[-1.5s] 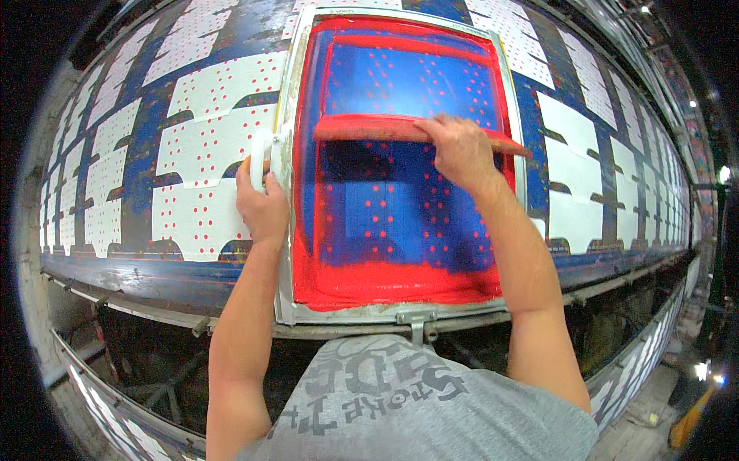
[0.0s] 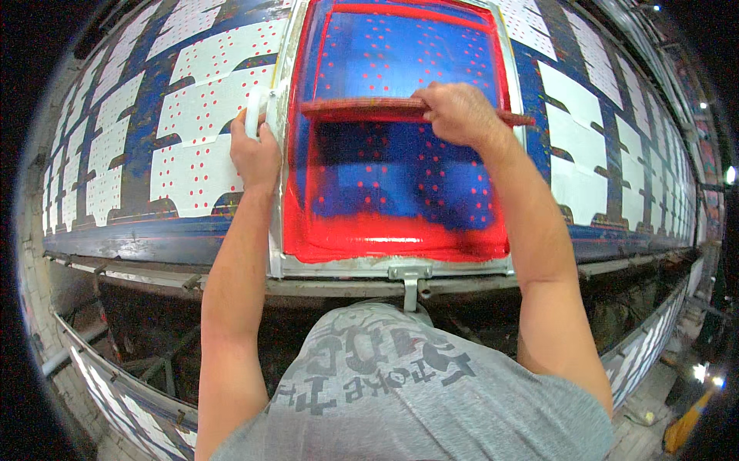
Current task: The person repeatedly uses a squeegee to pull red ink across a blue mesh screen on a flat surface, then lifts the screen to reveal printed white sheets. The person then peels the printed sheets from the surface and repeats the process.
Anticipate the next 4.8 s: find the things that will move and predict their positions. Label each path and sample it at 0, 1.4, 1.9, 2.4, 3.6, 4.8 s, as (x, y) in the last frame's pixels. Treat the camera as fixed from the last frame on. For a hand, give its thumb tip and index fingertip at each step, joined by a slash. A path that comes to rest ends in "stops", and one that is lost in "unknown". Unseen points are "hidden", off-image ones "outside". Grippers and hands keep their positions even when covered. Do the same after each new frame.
blue mesh printing screen with metal frame: (398, 124) (389, 120) (414, 121) (440, 116) (585, 162) (566, 156)
red ink-stained wooden squeegee: (416, 112) (383, 246) (394, 255) (394, 255) (394, 255) (559, 239)
left hand: (261, 124)/(245, 108) (245, 119)/(228, 112) (243, 124)/(233, 120) (236, 116)/(227, 113) (486, 129)/(477, 125) (496, 134)/(479, 116)
right hand: (431, 114)/(421, 103) (491, 267)/(490, 248) (521, 217)/(526, 195) (550, 215)/(554, 193) (616, 224)/(616, 213) (586, 255)/(583, 240)

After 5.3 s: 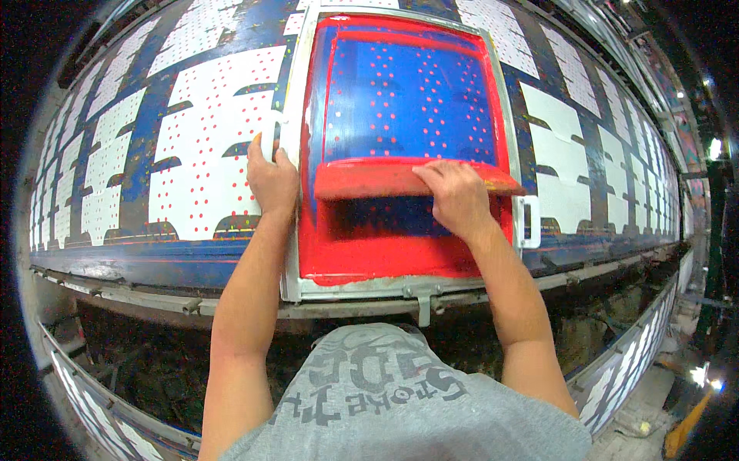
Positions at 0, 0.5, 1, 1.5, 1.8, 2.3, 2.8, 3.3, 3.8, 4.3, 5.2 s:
blue mesh printing screen with metal frame: (404, 144) (401, 136) (400, 136) (403, 148) (407, 155) (410, 148) (408, 144) (383, 137) (419, 149) (459, 137) (560, 169)
red ink-stained wooden squeegee: (418, 180) (409, 51) (415, 31) (416, 80) (423, 164) (424, 244) (419, 265) (422, 270) stops
left hand: (277, 151)/(260, 135) (272, 159)/(256, 143) (270, 162)/(254, 147) (271, 154)/(257, 140) (275, 145)/(258, 134) (280, 138)/(261, 122) (270, 138)/(252, 123) (252, 136)/(233, 134) (249, 147)/(239, 144) (263, 133)/(255, 133) (479, 152)/(469, 148)
right hand: (436, 184)/(420, 169) (427, 52)/(412, 45) (429, 32)/(411, 25) (433, 79)/(418, 74) (442, 167)/(427, 158) (441, 252)/(425, 240) (433, 290)/(421, 275) (517, 255)/(526, 234) (517, 235)/(519, 216) (552, 227)/(555, 209) (598, 232)/(598, 221)

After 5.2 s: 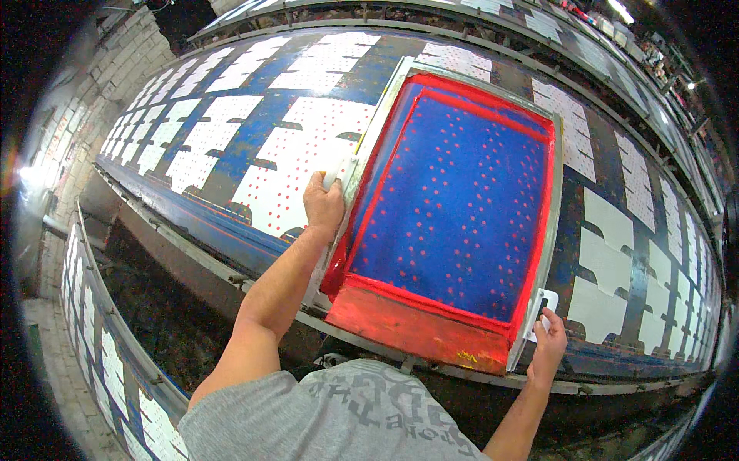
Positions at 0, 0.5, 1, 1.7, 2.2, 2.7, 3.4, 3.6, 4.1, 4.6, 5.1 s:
blue mesh printing screen with metal frame: (453, 213) (463, 218) (455, 214) (456, 223) (456, 217) (454, 215) (454, 223) (456, 224) (454, 232) (460, 223) (445, 218)
red ink-stained wooden squeegee: (418, 327) (418, 327) (440, 320) (446, 329) (475, 198) (491, 122) (484, 157) (478, 198) (448, 308) (425, 318) (556, 367)
left hand: (337, 180)/(332, 176) (343, 185)/(337, 182) (352, 194)/(344, 183) (354, 189)/(346, 171) (347, 194)/(340, 176) (342, 198)/(336, 179) (343, 192)/(338, 176) (346, 188)/(341, 173) (353, 183)/(346, 166) (345, 179)/(337, 161) (335, 175)/(326, 171)
right hand: (538, 324)/(544, 310) (538, 327)/(551, 312) (468, 356)/(461, 334) (455, 335)/(445, 312) (485, 199)/(475, 185) (496, 124)/(486, 117) (492, 161)/(484, 150) (486, 203)/(478, 192) (452, 318)/(444, 304) (408, 352)/(427, 322) (541, 330)/(558, 315)

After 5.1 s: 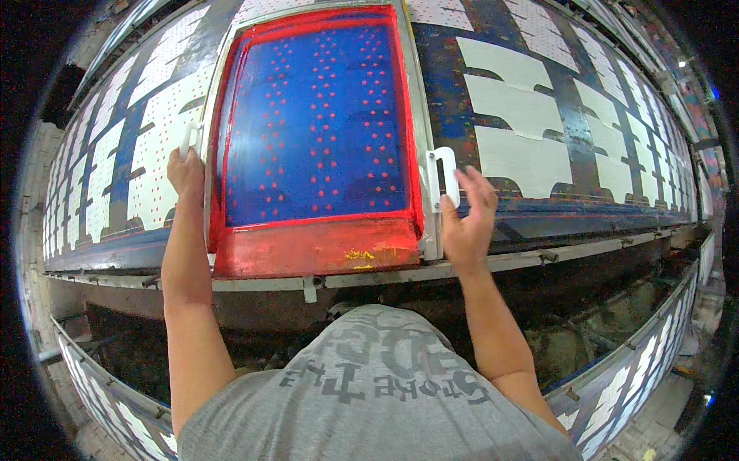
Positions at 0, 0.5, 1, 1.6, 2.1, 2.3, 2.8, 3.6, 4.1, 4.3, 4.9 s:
blue mesh printing screen with metal frame: (314, 129) (313, 128) (373, 108) (518, 130) (521, 131) (522, 133) (498, 130) (507, 139) (502, 126) (497, 126) (490, 119)
red ink-stained wooden squeegee: (316, 249) (316, 249) (316, 249) (316, 249) (316, 249) (316, 249) (506, 234) (525, 228) (496, 107) (482, 64) (482, 26)
left hand: (190, 146)/(184, 148) (189, 150)/(185, 155) (202, 131)/(202, 133) (366, 110)/(357, 109) (382, 116)/(373, 116) (381, 120)/(371, 118) (392, 120)/(381, 119) (405, 117)/(389, 103) (402, 124)/(385, 108) (399, 129)/(383, 111) (402, 132)/(385, 116)
right hand: (444, 198)/(457, 173) (444, 192)/(446, 174) (502, 173)/(504, 155) (590, 191)/(588, 182) (590, 197)/(588, 187) (588, 201)/(593, 185) (560, 242)/(551, 226) (551, 231)/(539, 215) (528, 110)/(514, 98) (510, 68)/(497, 57) (496, 31)/(486, 21)

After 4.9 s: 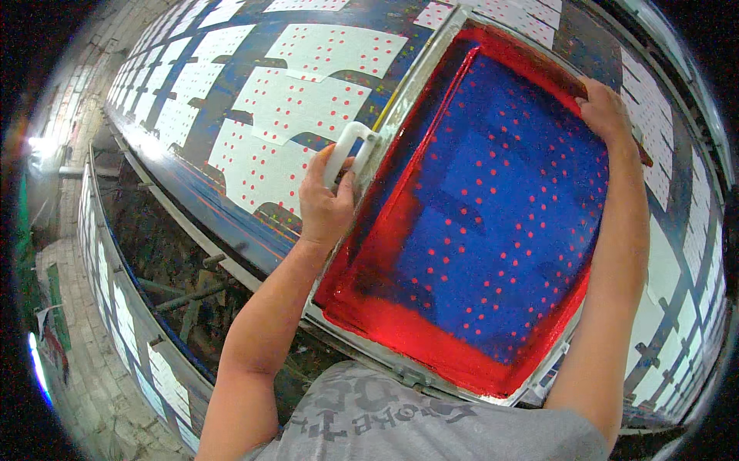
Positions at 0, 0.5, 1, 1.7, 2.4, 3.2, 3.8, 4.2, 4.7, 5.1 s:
blue mesh printing screen with metal frame: (479, 207) (482, 221) (494, 210) (492, 193) (485, 222) (566, 259) (615, 293) (565, 281) (341, 266) (384, 222)
red ink-stained wooden squeegee: (572, 83) (545, 141) (457, 312) (423, 370) (385, 395) stops
left hand: (347, 172)/(335, 147) (348, 165)/(337, 141) (361, 152)/(352, 131) (349, 133)/(341, 111) (326, 141)/(320, 133) (403, 143)/(395, 132) (492, 194)/(470, 170) (268, 212)/(261, 197) (159, 277)/(157, 271) (203, 230)/(204, 228)
right hand: (577, 94)/(572, 75) (562, 156)/(553, 139) (475, 324)/(469, 304) (397, 376)/(419, 359) (543, 370)/(554, 353) (604, 393)/(613, 380) (626, 404)/(633, 391) (605, 415)/(620, 396) (497, 394)/(509, 368) (513, 358)/(526, 334)

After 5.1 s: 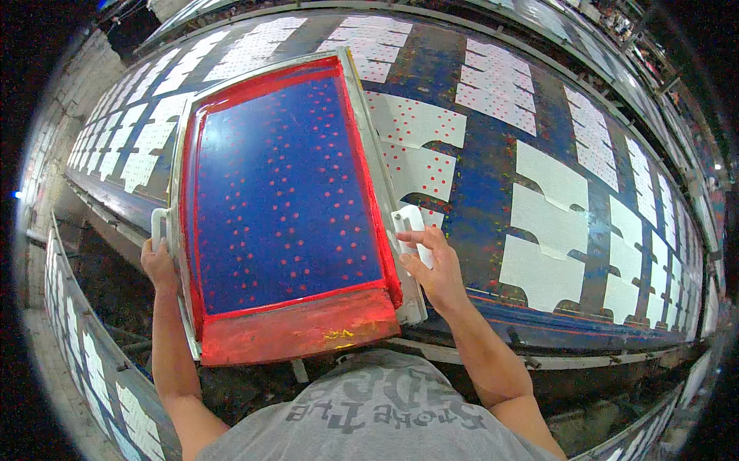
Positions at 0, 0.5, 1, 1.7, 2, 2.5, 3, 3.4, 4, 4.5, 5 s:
blue mesh printing screen with metal frame: (283, 198) (294, 197) (299, 221) (293, 225) (296, 221) (295, 200) (283, 197) stops
left hand: (162, 237)/(162, 237) (174, 217)/(171, 217) (181, 215)/(177, 214) (180, 211)/(177, 212) (180, 217)/(171, 212) (179, 213)/(173, 208) (139, 193)/(130, 180) (287, 261)/(268, 228) (480, 345)/(488, 340) (513, 284)/(520, 266) (510, 206)/(510, 190)
right hand: (399, 260)/(400, 236) (403, 258)/(405, 235) (405, 248)/(404, 231) (398, 281)/(399, 253) (391, 285)/(398, 256) (401, 280)/(405, 253) (633, 415)/(646, 413) (674, 403)/(688, 402) (668, 420)/(678, 422) (637, 284)/(642, 266) (585, 194)/(584, 193)

